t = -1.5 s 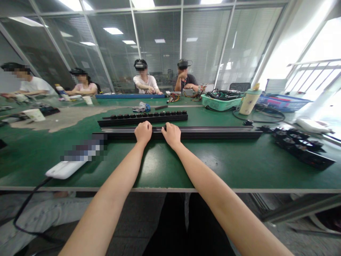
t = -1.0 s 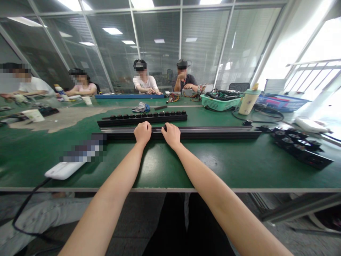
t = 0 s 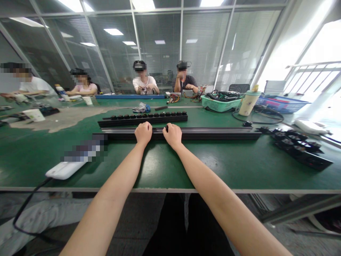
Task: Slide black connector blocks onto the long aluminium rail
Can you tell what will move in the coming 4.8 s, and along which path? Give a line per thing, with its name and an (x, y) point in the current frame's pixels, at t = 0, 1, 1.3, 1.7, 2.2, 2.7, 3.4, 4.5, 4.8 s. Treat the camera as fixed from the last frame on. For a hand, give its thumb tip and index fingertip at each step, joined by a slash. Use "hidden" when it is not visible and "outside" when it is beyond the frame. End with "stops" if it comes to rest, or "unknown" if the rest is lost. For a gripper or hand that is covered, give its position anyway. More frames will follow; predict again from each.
black connector block: (167, 128) (168, 128) (168, 128) (168, 128) (170, 128) (171, 128) (173, 128) (175, 128) (176, 128)
right hand: (166, 128)/(166, 128) (166, 128)/(168, 128) (166, 128)/(168, 128) (167, 128)/(168, 128) (170, 128)/(171, 128) (171, 128)/(172, 127) (173, 127)/(173, 127) (176, 127)/(176, 127) (176, 127)/(176, 126)

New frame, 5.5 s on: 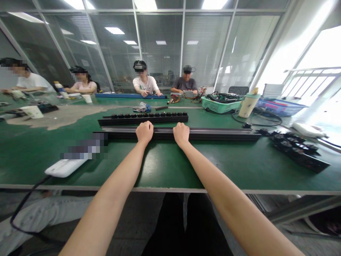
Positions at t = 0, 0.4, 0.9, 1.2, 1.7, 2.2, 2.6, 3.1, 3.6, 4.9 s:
black connector block: hidden hidden (182, 128) (183, 128) (184, 127) (185, 127) (186, 127) (187, 127) (188, 127) (191, 129)
right hand: (177, 127)/(177, 127) (178, 131)/(175, 126) (177, 134)/(176, 128) (179, 133)/(177, 127) (183, 130)/(178, 128) (185, 130)/(179, 128) (185, 130)/(180, 129) (185, 130)/(181, 129) (187, 129)/(184, 122) (186, 128)/(188, 130)

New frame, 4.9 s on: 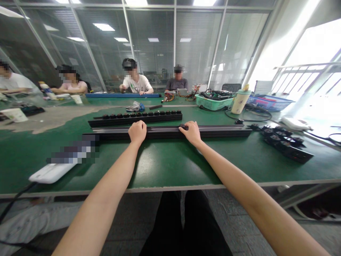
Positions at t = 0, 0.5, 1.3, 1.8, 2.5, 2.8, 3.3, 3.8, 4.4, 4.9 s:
black connector block: (185, 127) (185, 127) (186, 126) (187, 127) (188, 127) (188, 127) (189, 126) (190, 126) stops
right hand: (180, 127)/(182, 129) (180, 128)/(183, 128) (182, 127)/(186, 129) (183, 127)/(187, 128) (185, 127)/(188, 128) (185, 128)/(189, 127) (184, 127)/(188, 127) (186, 127)/(191, 127) stops

